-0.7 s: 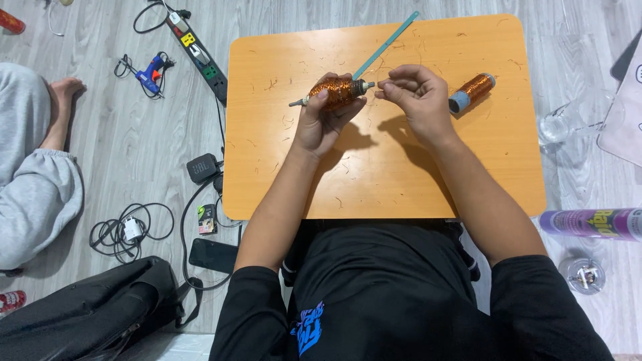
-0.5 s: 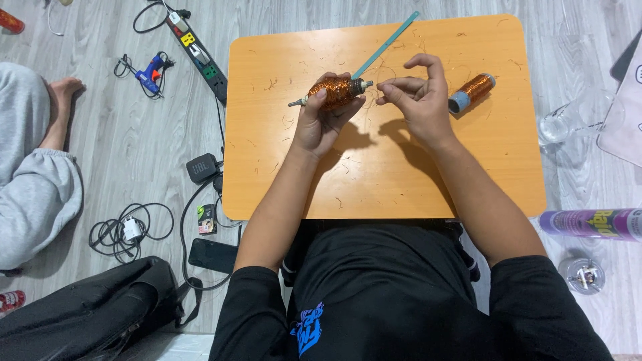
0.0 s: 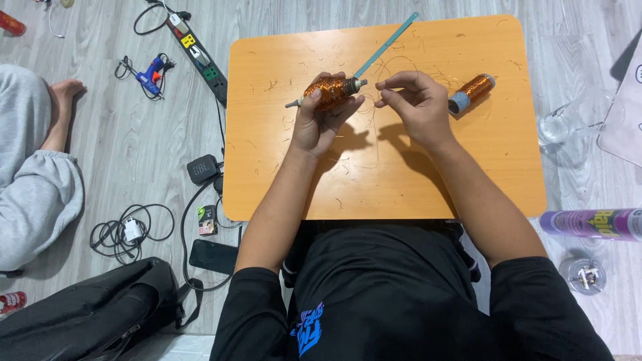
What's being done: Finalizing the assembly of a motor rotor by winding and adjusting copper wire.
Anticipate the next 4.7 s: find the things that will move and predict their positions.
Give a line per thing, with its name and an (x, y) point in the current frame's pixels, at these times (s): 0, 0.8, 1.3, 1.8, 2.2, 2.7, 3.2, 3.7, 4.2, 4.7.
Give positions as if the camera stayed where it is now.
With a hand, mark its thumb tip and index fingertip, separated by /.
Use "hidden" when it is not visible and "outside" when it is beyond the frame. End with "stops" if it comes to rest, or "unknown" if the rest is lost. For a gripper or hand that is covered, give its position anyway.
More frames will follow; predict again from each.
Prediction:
copper-wound motor rotor: (328, 93) (338, 97) (340, 99) (343, 101) (341, 98) (331, 96) (314, 87) (322, 92) (296, 92) (303, 91)
left hand: (318, 87)/(327, 74) (330, 91)/(338, 78) (334, 92)/(341, 80) (338, 95)/(344, 82) (336, 92)/(344, 81) (324, 90)/(332, 77) (302, 83)/(310, 72) (310, 87)/(320, 75) (278, 90)/(292, 72) (286, 88)/(300, 71)
right hand: (382, 93)/(386, 81) (376, 105)/(382, 85) (375, 108)/(380, 90) (376, 109)/(378, 95) (378, 101)/(380, 93) (404, 88)/(398, 75) (445, 71)/(443, 58) (366, 112)/(360, 103) (418, 78)/(409, 77) (397, 92)/(388, 71)

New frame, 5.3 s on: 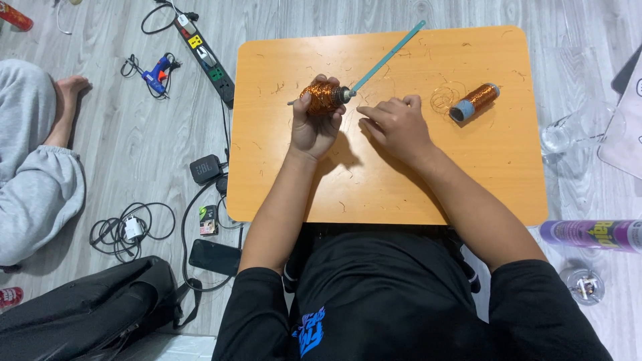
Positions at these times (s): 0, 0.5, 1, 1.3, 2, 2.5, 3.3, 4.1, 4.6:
copper-wound motor rotor: (323, 98) (333, 101) (326, 90) (327, 92) (326, 89) (343, 101) (337, 99) (356, 123) (347, 120)
left hand: (308, 94)/(323, 80) (319, 96)/(333, 84) (311, 85)/(321, 74) (315, 84)/(324, 74) (312, 82)/(321, 74) (338, 94)/(344, 81) (340, 89)/(336, 81) (362, 119)/(364, 111) (344, 120)/(349, 106)
right hand: (363, 120)/(360, 113) (365, 119)/(365, 115) (379, 112)/(378, 112) (383, 105)/(382, 101) (376, 118)/(367, 123) (373, 103)/(370, 89) (354, 134)/(358, 135) (387, 100)/(389, 102) (372, 107)/(379, 106)

